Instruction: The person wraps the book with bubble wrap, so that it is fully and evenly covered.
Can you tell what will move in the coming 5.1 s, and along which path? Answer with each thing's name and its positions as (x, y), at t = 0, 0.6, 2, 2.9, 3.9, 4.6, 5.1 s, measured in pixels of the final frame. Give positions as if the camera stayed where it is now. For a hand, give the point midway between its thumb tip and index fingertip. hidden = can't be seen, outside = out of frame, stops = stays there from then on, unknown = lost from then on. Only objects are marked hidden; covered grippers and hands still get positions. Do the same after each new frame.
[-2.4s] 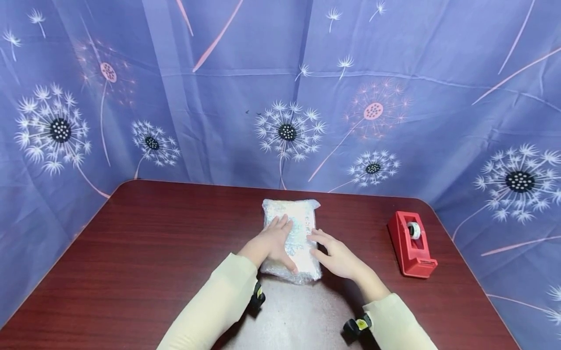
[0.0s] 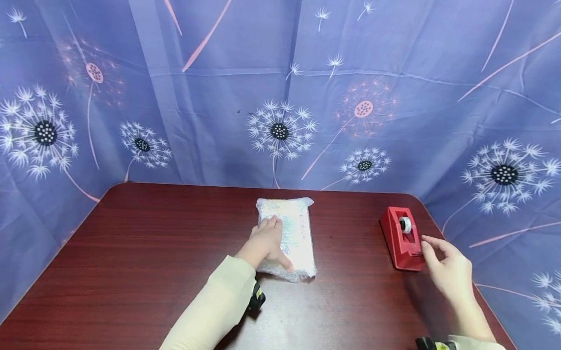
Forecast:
strip of clear tape: hidden (410, 244) (411, 243) (415, 249) (416, 250) (417, 252) (419, 256)
right hand: (427, 241) (420, 252) (419, 248) (420, 253) (421, 249) (424, 251) (428, 256)

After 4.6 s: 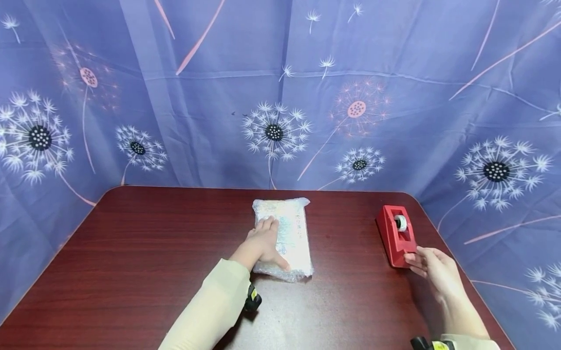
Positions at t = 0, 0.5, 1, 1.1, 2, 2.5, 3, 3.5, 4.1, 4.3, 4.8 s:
strip of clear tape: (412, 250) (414, 254) (414, 256) (414, 256) (415, 255) (416, 255) (425, 263) (413, 263) (404, 259) (402, 258) (395, 256)
right hand: (419, 248) (422, 254) (422, 258) (422, 258) (420, 262) (422, 263) (431, 272) (417, 268) (407, 260) (404, 259) (397, 256)

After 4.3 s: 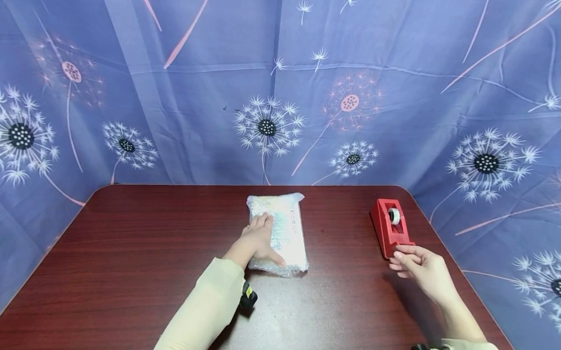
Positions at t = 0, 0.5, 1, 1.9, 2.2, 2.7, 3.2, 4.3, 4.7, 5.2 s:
strip of clear tape: (395, 251) (388, 249) (382, 245) (364, 234) (358, 235) (346, 233) (337, 231) (317, 226) stops
right hand: (397, 252) (391, 249) (385, 244) (366, 236) (361, 236) (349, 234) (341, 229) (323, 224) stops

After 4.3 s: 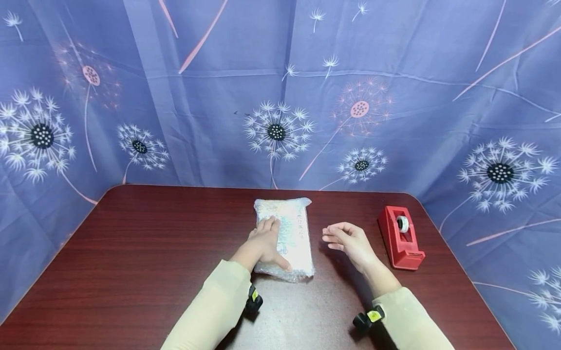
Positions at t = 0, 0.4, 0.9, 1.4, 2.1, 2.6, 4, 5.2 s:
strip of clear tape: (324, 231) (323, 230) (321, 229) (317, 229) (308, 225) (301, 223) (292, 220) (289, 220)
right hand: (331, 229) (329, 229) (328, 231) (324, 228) (311, 228) (303, 224) (294, 220) (292, 223)

